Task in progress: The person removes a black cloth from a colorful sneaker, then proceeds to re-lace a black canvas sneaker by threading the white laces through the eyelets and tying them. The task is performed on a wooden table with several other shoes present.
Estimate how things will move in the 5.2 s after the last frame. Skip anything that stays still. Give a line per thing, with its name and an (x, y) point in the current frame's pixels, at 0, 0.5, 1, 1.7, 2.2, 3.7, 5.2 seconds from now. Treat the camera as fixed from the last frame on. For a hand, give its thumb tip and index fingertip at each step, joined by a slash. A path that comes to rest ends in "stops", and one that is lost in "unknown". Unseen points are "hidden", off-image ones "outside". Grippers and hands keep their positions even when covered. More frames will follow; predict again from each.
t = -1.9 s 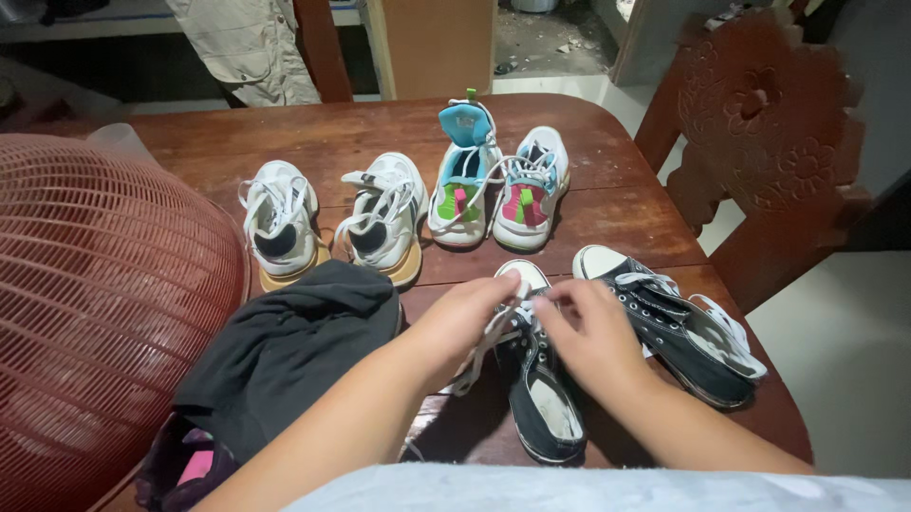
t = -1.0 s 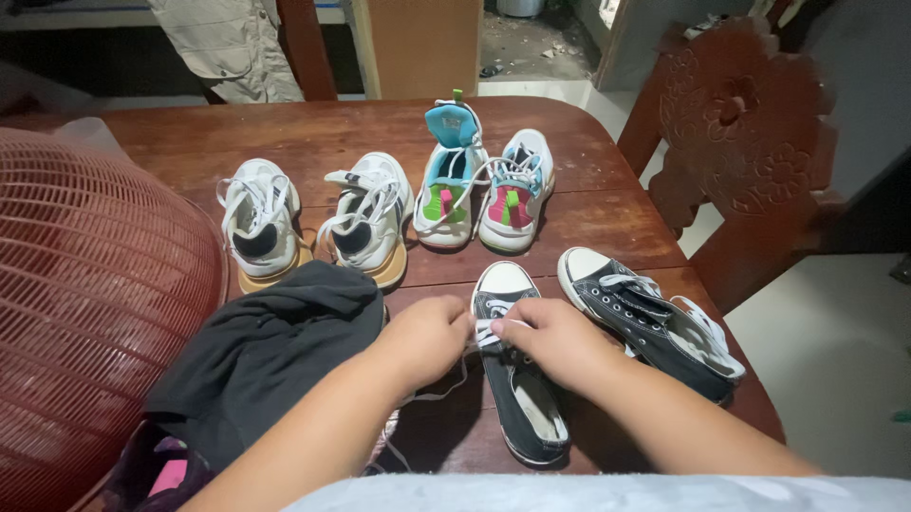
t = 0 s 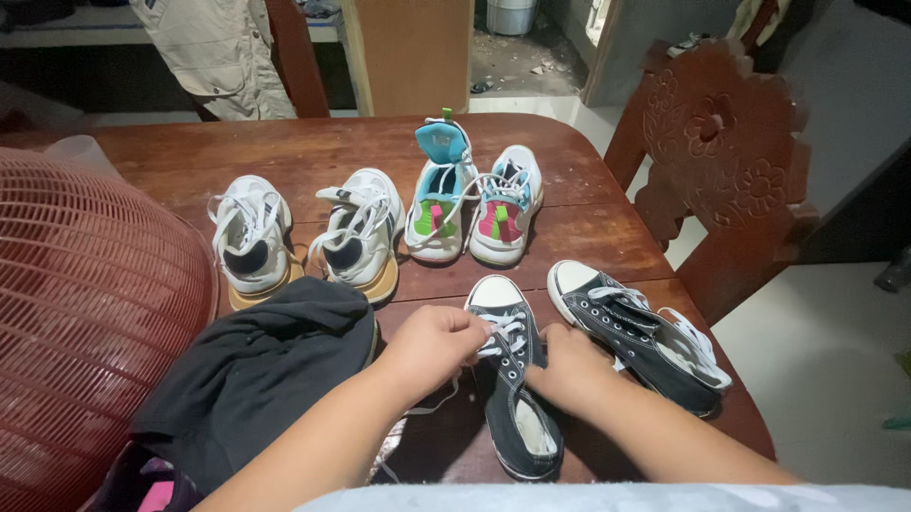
black canvas sneaker: (514, 378) (519, 381) (520, 378) (507, 390) (512, 393) (504, 392) (477, 403)
white shoelace: (497, 334) (508, 330) (520, 333) (505, 346) (517, 354) (525, 345) (459, 382)
left hand: (485, 334)/(484, 347) (498, 329)/(505, 333) (512, 338)/(516, 347) (496, 347)/(492, 352) (512, 363)/(500, 355) (482, 380)/(460, 334) (465, 413)/(466, 406)
right hand: (523, 374)/(548, 337) (525, 371)/(548, 354) (531, 343)/(542, 339) (527, 357)/(512, 357) (537, 361)/(516, 360) (666, 263)/(638, 264) (467, 385)/(467, 351)

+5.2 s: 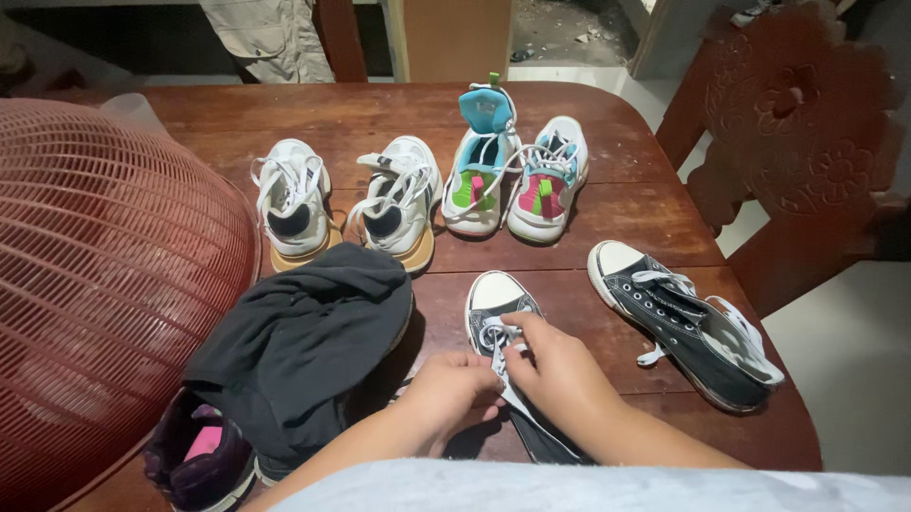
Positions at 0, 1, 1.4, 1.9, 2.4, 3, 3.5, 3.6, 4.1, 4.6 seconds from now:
black canvas sneaker: (515, 370) (548, 355) (548, 355) (563, 369) (549, 361) (569, 354) stops
white shoelace: (497, 348) (508, 347) (505, 344) (497, 350) (506, 311) (513, 323) (528, 318) (528, 324) (478, 326) (447, 336)
left hand: (501, 379)/(501, 373) (418, 448)/(413, 444) (467, 375)/(460, 370) (523, 334)/(519, 354) (448, 224)/(461, 234) (500, 274)/(493, 305) (335, 171)/(350, 180) (323, 147)/(338, 158) (465, 257)/(474, 272) (323, 92)/(329, 106)
right hand: (506, 351)/(506, 319) (558, 341)/(572, 292) (557, 346)/(569, 308) (530, 339)/(515, 328) (537, 342)/(533, 337) (522, 296)/(526, 323) (556, 313)/(572, 339) (551, 320)/(568, 340) (477, 392)/(482, 383) (523, 383)/(509, 348)

